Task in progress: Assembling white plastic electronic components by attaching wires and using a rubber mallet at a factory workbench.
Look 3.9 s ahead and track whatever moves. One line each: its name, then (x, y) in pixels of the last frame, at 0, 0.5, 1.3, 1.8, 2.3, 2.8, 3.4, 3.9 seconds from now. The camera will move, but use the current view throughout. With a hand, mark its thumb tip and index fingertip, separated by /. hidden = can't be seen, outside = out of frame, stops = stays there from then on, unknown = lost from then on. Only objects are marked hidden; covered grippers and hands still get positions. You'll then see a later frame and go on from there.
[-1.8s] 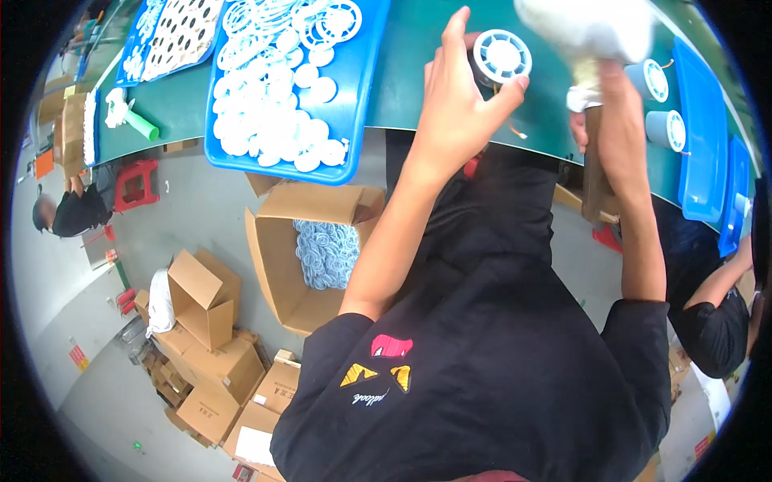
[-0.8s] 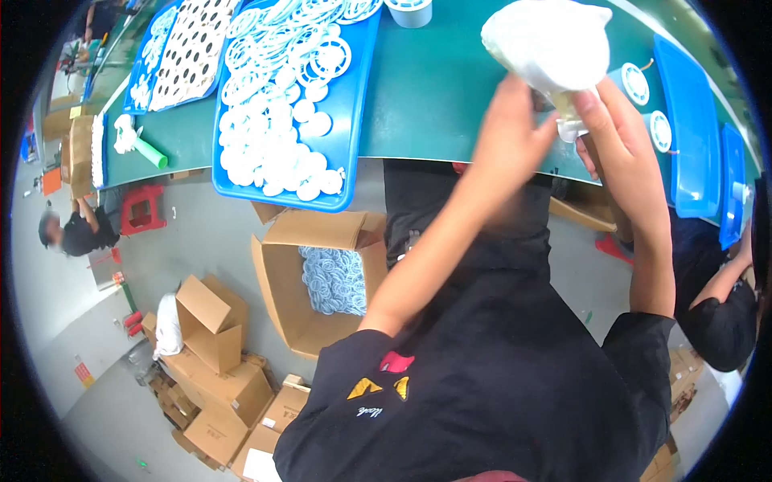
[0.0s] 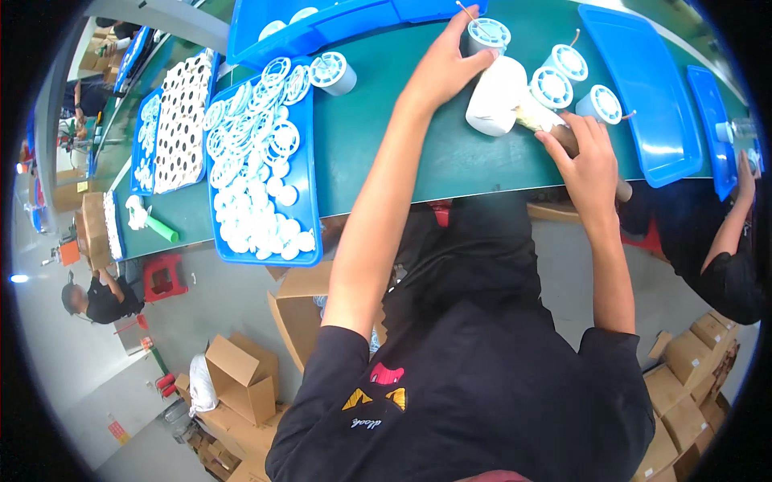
round white housing with wire: (487, 37) (352, 136) (390, 143) (389, 144) (387, 145) (389, 140) (388, 144) (388, 146)
small white round cap: hidden hidden hidden hidden (361, 140) (368, 149) (377, 147) (384, 146)
white spoked ring cover: hidden hidden hidden hidden hidden hidden (283, 140) (337, 81)
left hand: (499, 55)/(478, 8) (382, 145)/(341, 114) (411, 151)/(373, 120) (411, 159)/(369, 124) (407, 158)/(365, 128) (409, 154)/(369, 126) (411, 156)/(379, 124) (409, 158)/(369, 128)
right hand: (542, 136)/(563, 117) (382, 160)/(369, 144) (345, 87)/(335, 75) (303, 194)/(290, 190) (366, 130)/(361, 123) (370, 126)/(357, 116) (302, 156)/(289, 143) (355, 77)/(373, 73)

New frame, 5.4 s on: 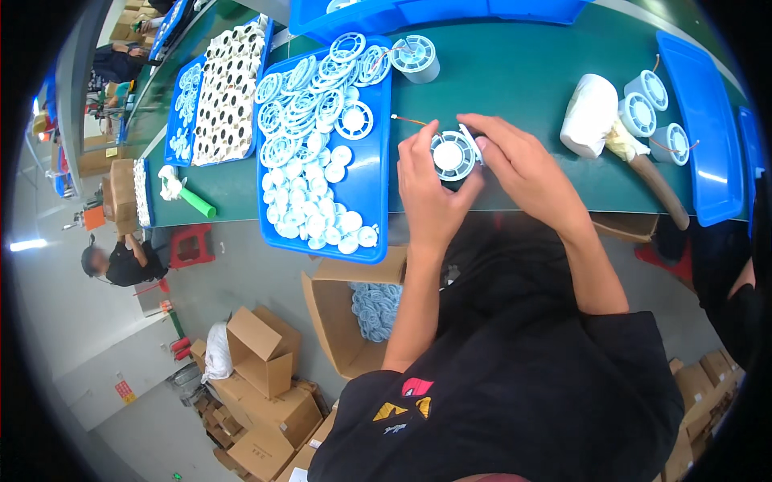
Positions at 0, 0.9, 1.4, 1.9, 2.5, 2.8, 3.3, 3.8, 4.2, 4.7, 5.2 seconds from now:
mallet with white wrapped head: (616, 137) (616, 137) (616, 137) (616, 137) (616, 137) (616, 137) (616, 137) (616, 137) (616, 137) (615, 133) (559, 127)
round white housing with wire: hidden (454, 154) (454, 157) (461, 151) (462, 153) (463, 149) (462, 152) (460, 151) (461, 150) (465, 148) (477, 147)
white spoked ring cover: (470, 143) (491, 111) (482, 117) (486, 103) (462, 151) (471, 138) (461, 150) (460, 149) (461, 148) (465, 147) (478, 147)
right hand: (476, 142)/(467, 121) (496, 130)/(508, 102) (492, 145)/(488, 106) (481, 127)/(487, 87) (456, 176)/(469, 127) (455, 164)/(478, 116) (453, 173)/(471, 126) (454, 171)/(468, 127) (471, 165)/(484, 122) (591, 145)/(612, 98) (540, 128)/(552, 133)

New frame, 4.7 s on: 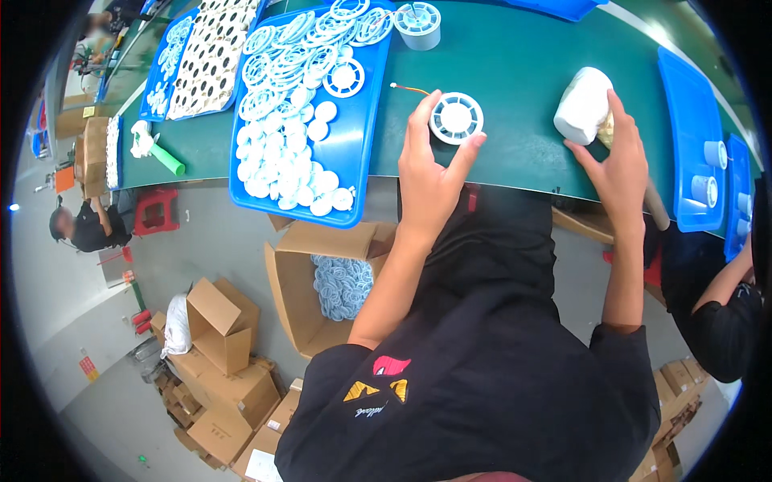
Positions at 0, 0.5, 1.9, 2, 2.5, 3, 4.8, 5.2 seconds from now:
mallet with white wrapped head: (606, 128) (555, 109) (557, 122) (574, 104) (559, 66) (546, 77) (567, 84) (567, 84)
round white housing with wire: (456, 119) (470, 118) (470, 128) (470, 129) (469, 132) (468, 135) (646, 103) (646, 103)
round white housing with wire: (417, 25) (417, 25) (417, 25) (417, 25) (417, 25) (417, 25) (453, 127) (469, 132)
white spoked ring cover: (456, 117) (469, 119) (469, 128) (467, 129) (466, 132) (467, 135) hidden hidden
left hand: (481, 140)/(434, 96) (481, 149)/(444, 85) (479, 155)/(445, 92) (481, 156)/(445, 91) (478, 160)/(444, 93) (473, 166)/(449, 99) (480, 142)/(430, 90) (489, 154)/(460, 98)
right hand: (580, 136)/(608, 95) (539, 104)/(545, 116) (534, 125)/(554, 112) (538, 120)/(551, 94) (522, 87)/(530, 61) (521, 88)/(534, 48) (458, 95)/(463, 93) (452, 83)/(460, 80)

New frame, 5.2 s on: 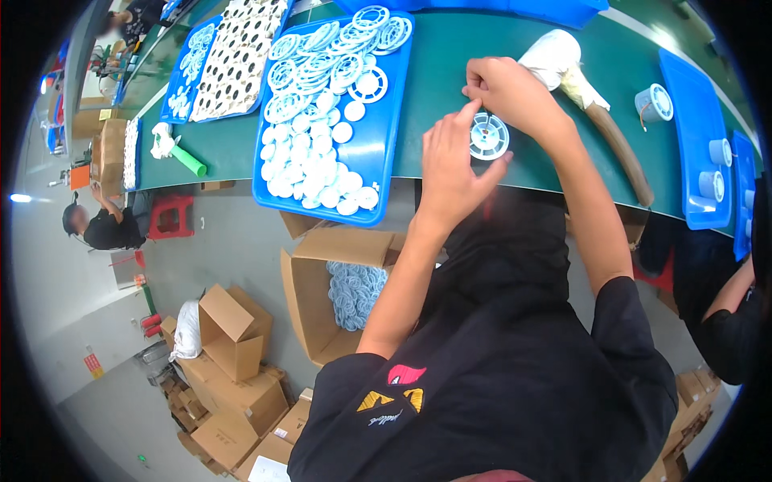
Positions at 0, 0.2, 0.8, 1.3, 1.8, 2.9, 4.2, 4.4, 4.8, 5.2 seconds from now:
round white housing with wire: (487, 136) (490, 145) (494, 133) (473, 131) (470, 132) (476, 137) (480, 138) (482, 138) (486, 139) (488, 134)
white spoked ring cover: hidden hidden hidden hidden hidden (491, 113) (481, 135) (482, 135) stops
left hand: (506, 158)/(478, 103) (507, 159)/(478, 113) (499, 161)/(478, 120) (493, 139)/(460, 111) (494, 143)/(458, 113) (489, 163)/(465, 116) (497, 156)/(463, 130) (497, 154)/(463, 128) (508, 158)/(462, 119) (505, 157)/(466, 114)
right hand: (470, 90)/(478, 88) (445, 50)/(435, 42) (359, 120)/(357, 105) (477, 129)/(481, 123) (474, 113)/(477, 104) (487, 142)/(492, 84) (474, 157)/(485, 114) (473, 157)/(486, 113) (475, 158)/(490, 113) (574, 94)/(584, 71)

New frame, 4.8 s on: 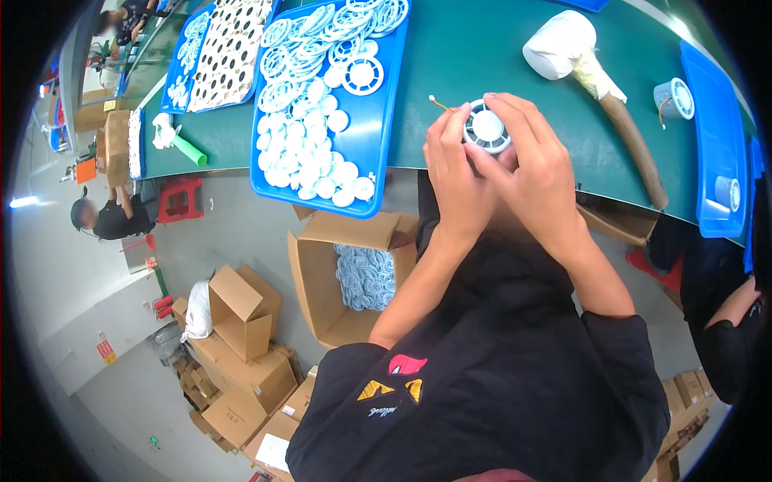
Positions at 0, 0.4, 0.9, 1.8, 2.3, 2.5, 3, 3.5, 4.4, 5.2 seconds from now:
mallet with white wrapped head: (592, 76) (590, 70) (612, 121) (592, 117) (589, 115) (574, 102) (559, 89) (546, 64) (553, 73) (553, 73)
round white housing with wire: (673, 99) (673, 99) (673, 99) (673, 99) (673, 99) (673, 99) (673, 99) (673, 99) (671, 95) (710, 74)
round white housing with wire: (486, 129) (490, 122) (497, 123) (504, 119) (507, 119) (506, 125) (509, 127) (508, 132) (670, 132) (707, 100)
white spoked ring cover: (487, 127) (490, 122) (497, 122) (504, 118) (507, 118) (506, 124) (509, 126) (508, 131) hidden hidden
left hand: (512, 148)/(461, 106) (508, 147)/(466, 101) (515, 154)/(477, 95) (515, 144)/(458, 77) (524, 151)/(468, 75) (521, 152)/(463, 75) (505, 146)/(453, 74) (519, 158)/(500, 110) (533, 159)/(516, 117) (527, 159)/(515, 122)
right hand: (475, 149)/(491, 101) (585, 81)/(596, 57) (602, 133)/(598, 136) (585, 130)/(587, 128) (581, 125)/(580, 124) (572, 111)/(569, 118) (554, 104)/(557, 91) (543, 88)/(557, 44) (673, 97)/(698, 81) unknown

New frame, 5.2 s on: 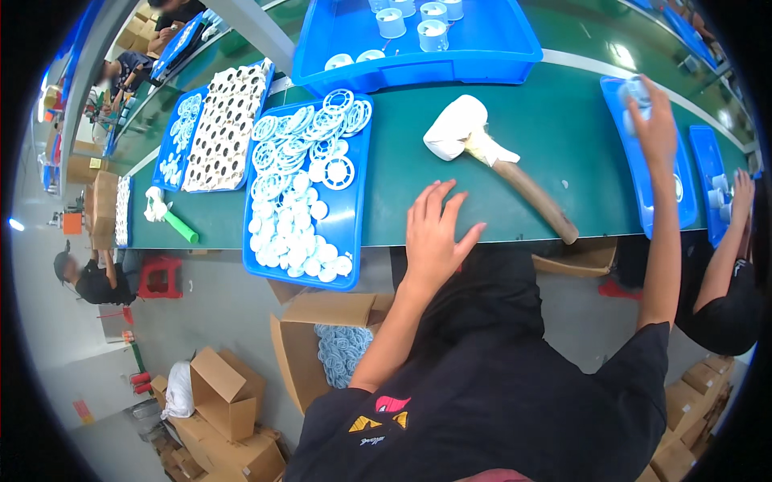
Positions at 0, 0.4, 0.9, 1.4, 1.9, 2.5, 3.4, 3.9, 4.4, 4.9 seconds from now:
round white housing with wire: (635, 96) (641, 113) stops
round white housing with wire: (635, 122) (647, 145) stops
bunch of three white housings: (437, 19) (437, 19) (437, 19) (435, 18) (437, 23) outside (392, 167) (422, 161) (409, 170) (409, 170)
pair of white housings: (394, 17) (394, 17) (394, 17) (394, 17) (394, 17) (394, 17) (394, 17) (394, 17) (443, 53) (534, 97)
left hand: (478, 225)/(464, 196) (482, 225)/(468, 197) (454, 188)/(446, 160) (391, 30)/(394, 6) (379, 24)/(388, 14) outside (430, 176)/(396, 152) (458, 182)/(423, 134) (397, 9)/(423, 15) (557, 127)/(535, 89)
right hand: (631, 99)/(641, 75) (644, 114)/(665, 94) (446, 28)/(445, 17) (429, 38)/(432, 21) (439, 35)/(434, 27) (437, 6)/outside (416, 5)/outside (394, 14)/(384, 8) (471, 65)/(467, 52) (534, 181)/(550, 149)

